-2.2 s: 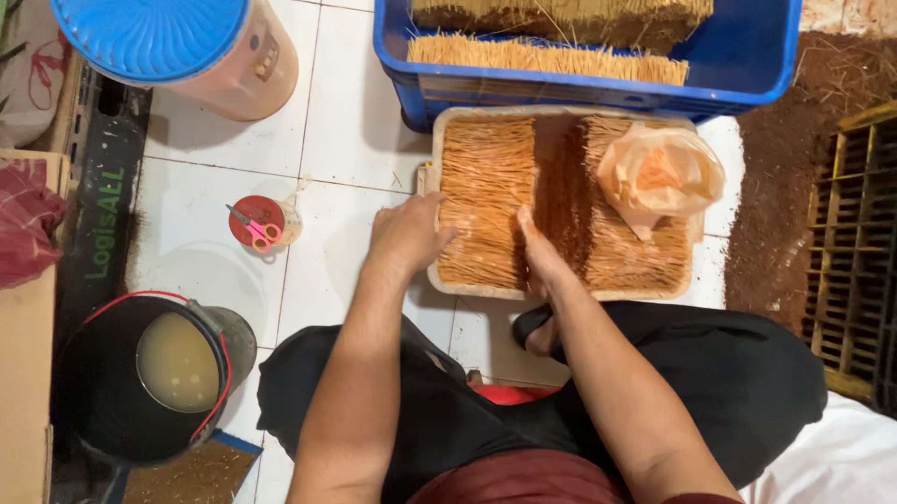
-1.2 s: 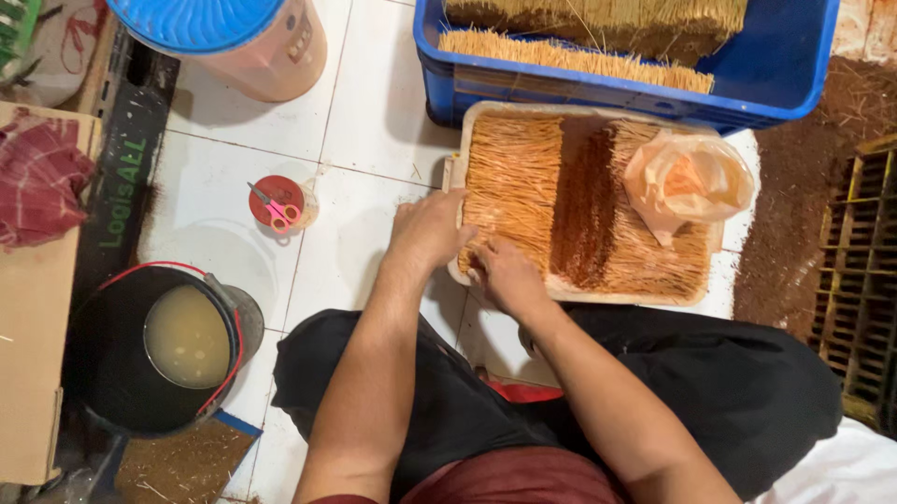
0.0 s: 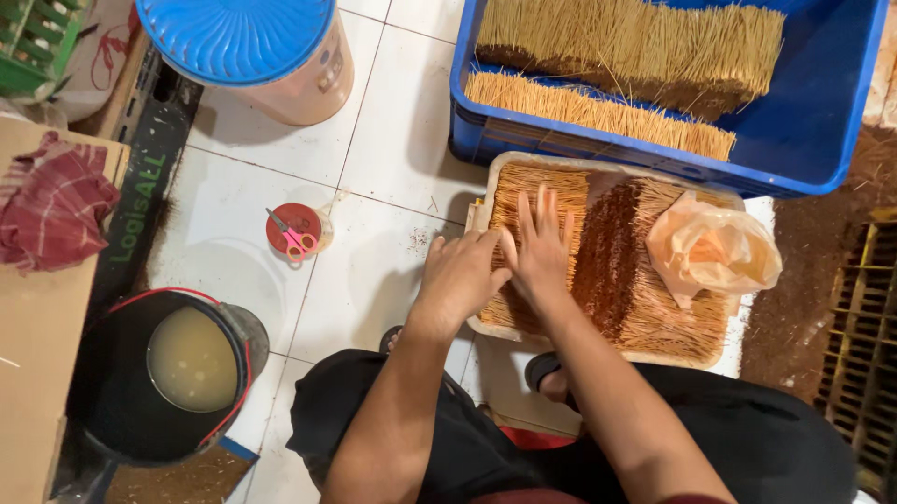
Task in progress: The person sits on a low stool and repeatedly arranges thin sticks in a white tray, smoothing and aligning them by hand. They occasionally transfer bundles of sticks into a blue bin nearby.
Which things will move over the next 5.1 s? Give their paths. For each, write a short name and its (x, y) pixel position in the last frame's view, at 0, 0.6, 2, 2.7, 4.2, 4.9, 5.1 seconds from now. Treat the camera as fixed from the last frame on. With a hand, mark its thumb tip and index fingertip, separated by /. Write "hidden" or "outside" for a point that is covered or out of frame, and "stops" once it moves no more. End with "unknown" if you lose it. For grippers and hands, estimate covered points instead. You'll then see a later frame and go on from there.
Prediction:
bundle of thin yellow sticks: hidden hidden hidden (691, 130) (740, 62) (625, 251) (576, 301)
left hand: (505, 276)/(495, 239) (511, 277)/(496, 236) (656, 122)/(633, 93) (684, 131)/(643, 117) (720, 59)/(681, 58) (597, 270)/(560, 269) (556, 321)/(530, 328)
right hand: (499, 235)/(522, 193) (599, 178)/(597, 174) (762, 105)/(807, 96) (711, 131)/(708, 138) (736, 63)/(747, 44) (638, 285)/(639, 216) (592, 328)/(571, 268)

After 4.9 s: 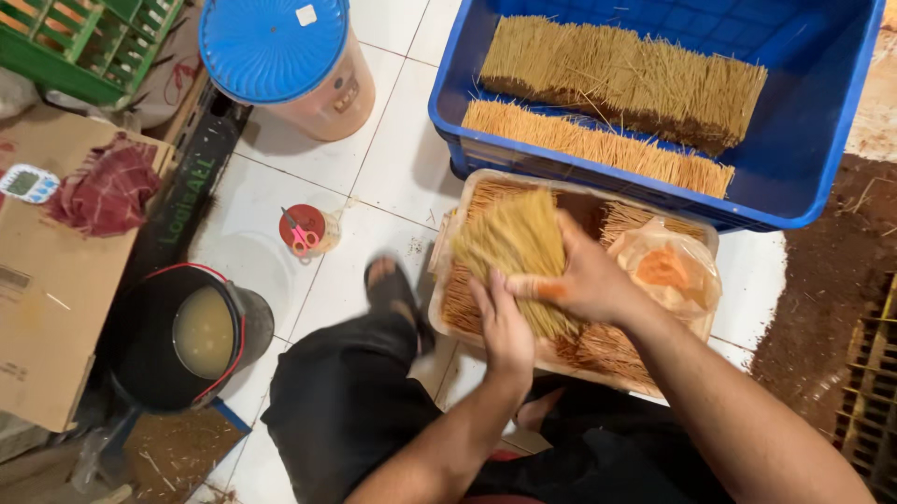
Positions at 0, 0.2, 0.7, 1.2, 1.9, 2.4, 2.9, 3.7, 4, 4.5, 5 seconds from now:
bundle of thin yellow sticks: (519, 255) (483, 306) (461, 280) (466, 262) (470, 259) (463, 261) (472, 266) (473, 263) (469, 265) (466, 270) (463, 274)
left hand: (491, 274)/(472, 274) (462, 327)/(453, 334) (448, 322)/(444, 318) (438, 316)/(443, 316) (466, 348)/(471, 338) (472, 351)/(473, 338) (472, 360)/(481, 359) (431, 276)/(406, 250) (433, 243)/(420, 217) (426, 226)/(419, 202) (423, 223)/(422, 201)
right hand: (511, 290)/(526, 219) (481, 334)/(478, 272) (471, 260)/(479, 228) (459, 271)/(471, 235) (464, 325)/(466, 296) (455, 309)/(459, 301) (461, 302)/(469, 292) (474, 264)/(481, 250) (478, 252)/(480, 242) (479, 220)/(490, 212) (451, 221)/(481, 183)

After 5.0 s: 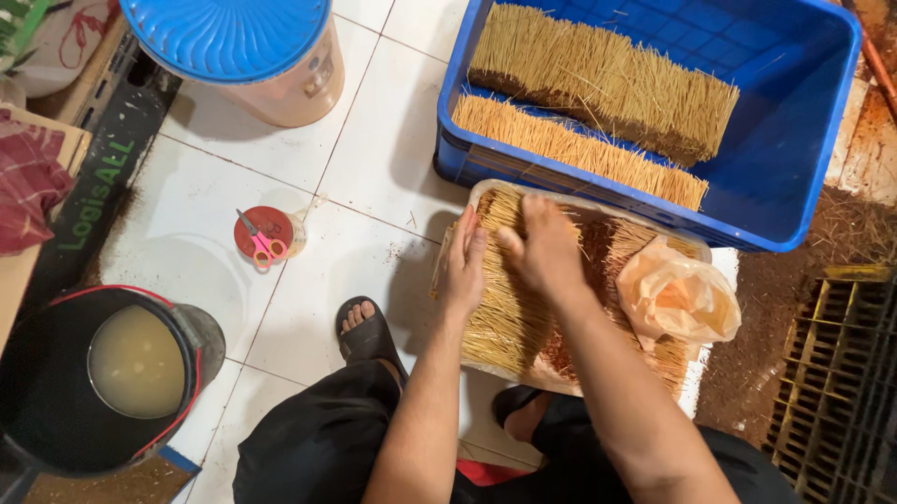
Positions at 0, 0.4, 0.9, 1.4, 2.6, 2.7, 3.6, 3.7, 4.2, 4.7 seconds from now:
bundle of thin yellow sticks: (509, 284) (512, 282) (516, 286) (515, 278) (538, 279) (539, 283) (535, 272) (536, 271) (546, 268) (539, 276)
left hand: (479, 229)/(469, 205) (481, 226)/(471, 201) (491, 218)/(479, 194) (483, 249)/(471, 223) (501, 264)/(474, 234) (507, 273)/(483, 240) (482, 318)/(456, 284) (487, 318)/(459, 283) (519, 315)/(488, 271) (510, 305)/(483, 265)
right hand: (499, 229)/(530, 194) (557, 230)/(566, 212) (589, 209)/(581, 215) (586, 244)/(565, 244) (604, 284)/(578, 284) (602, 284)/(578, 270) (539, 293)/(528, 284) (534, 295)/(541, 273) (498, 300)/(513, 261) (540, 299)/(537, 290)

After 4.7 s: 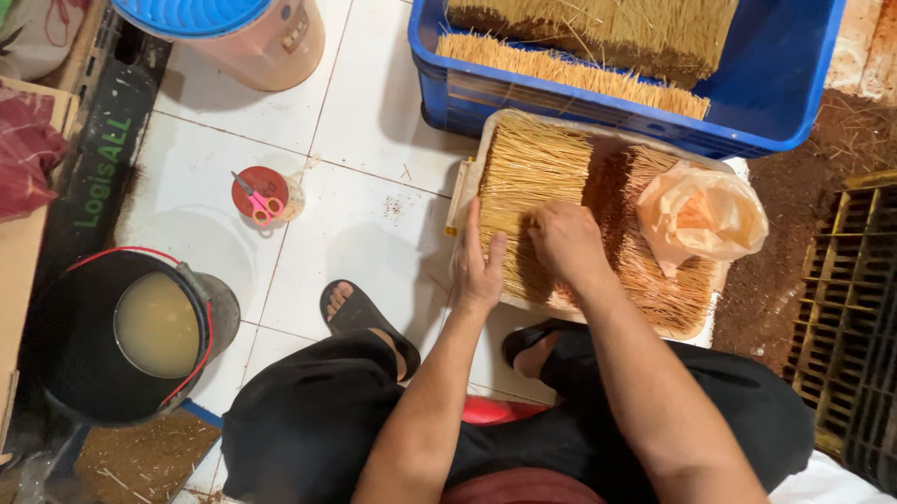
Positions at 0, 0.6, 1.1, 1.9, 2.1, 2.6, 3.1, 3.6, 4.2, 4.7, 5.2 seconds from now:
left hand: (500, 234)/(472, 199) (501, 219)/(473, 184) (507, 177)/(487, 147) (511, 137)/(492, 111) (518, 128)/(499, 104) (501, 160)/(491, 139) (486, 197)/(474, 173) (484, 232)/(468, 205) (466, 251)/(450, 223) (511, 261)/(481, 222) (511, 217)/(482, 182)
right hand: (532, 230)/(530, 221) (510, 169)/(542, 127) (506, 155)/(539, 121) (616, 135)/(598, 141) (620, 129)/(591, 143) (604, 182)/(588, 194) (601, 221)/(578, 222) (604, 232)/(570, 233) (541, 213)/(584, 178) (501, 236)/(526, 197) (518, 203)/(547, 164)

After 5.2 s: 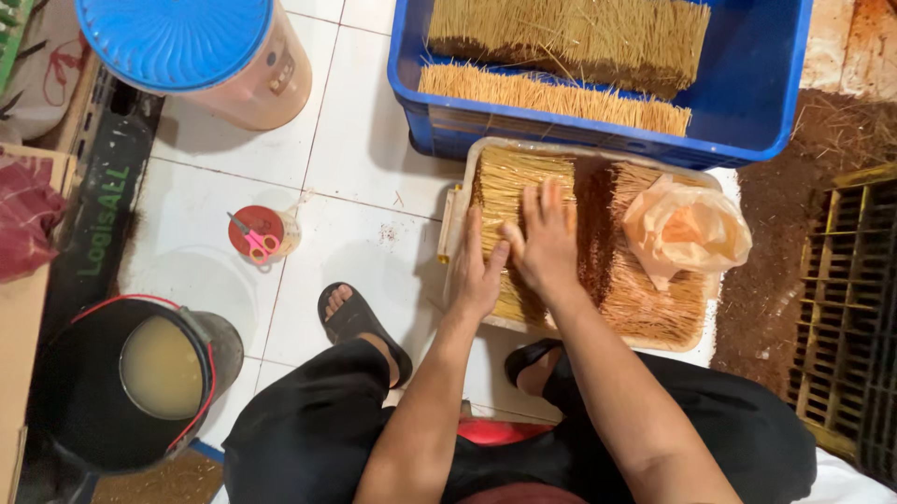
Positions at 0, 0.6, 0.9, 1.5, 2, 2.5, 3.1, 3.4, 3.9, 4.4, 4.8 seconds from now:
bundle of thin yellow sticks: (521, 235) (517, 227) (516, 227) (518, 232) (518, 233) (522, 223) (523, 214) (523, 229) stops
left hand: (501, 242)/(470, 207) (497, 219)/(472, 184) (494, 214)/(469, 179) (503, 191)/(480, 156) (493, 195)/(477, 166) (490, 203)/(477, 174) (489, 212)/(478, 185) (486, 211)/(472, 184) (476, 212)/(461, 185) (472, 232)/(456, 204) (483, 238)/(464, 209)
right hand: (508, 225)/(533, 186) (489, 230)/(492, 196) (501, 214)/(504, 189) (492, 193)/(504, 166) (488, 194)/(513, 163) (496, 233)/(510, 200) (493, 223)/(504, 195) (603, 207)/(595, 203) (566, 219)/(586, 209) (520, 264)/(524, 247) (576, 216)/(575, 204)

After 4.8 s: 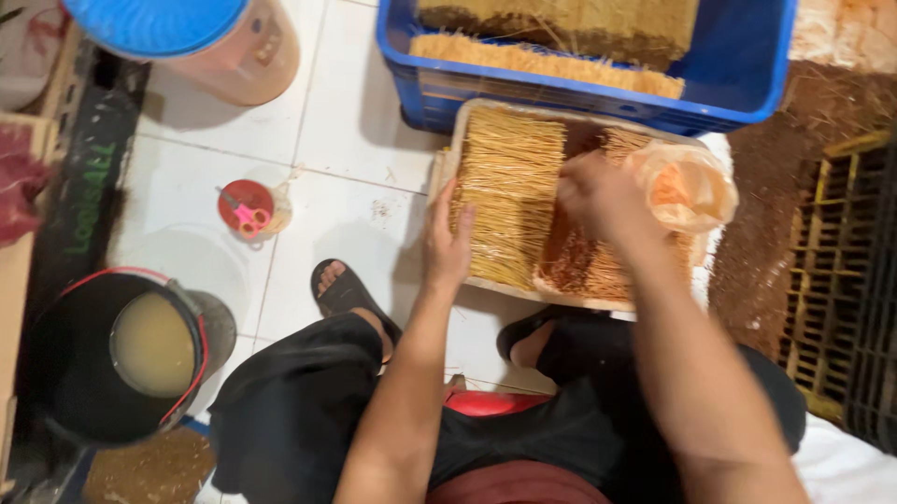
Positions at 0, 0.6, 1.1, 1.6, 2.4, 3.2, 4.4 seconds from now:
left hand: (472, 206)/(453, 179) (531, 239)/(517, 210) (337, 214)/(307, 190) (459, 248)/(442, 231) (543, 316)/(531, 294) (533, 316)/(524, 288) (528, 322)/(529, 287)
right hand: (563, 183)/(563, 171) (708, 159)/(731, 142) (375, 240)/(376, 212) (550, 167)/(564, 147) (695, 194)/(689, 194) (692, 203)/(697, 191) (523, 234)/(527, 234)

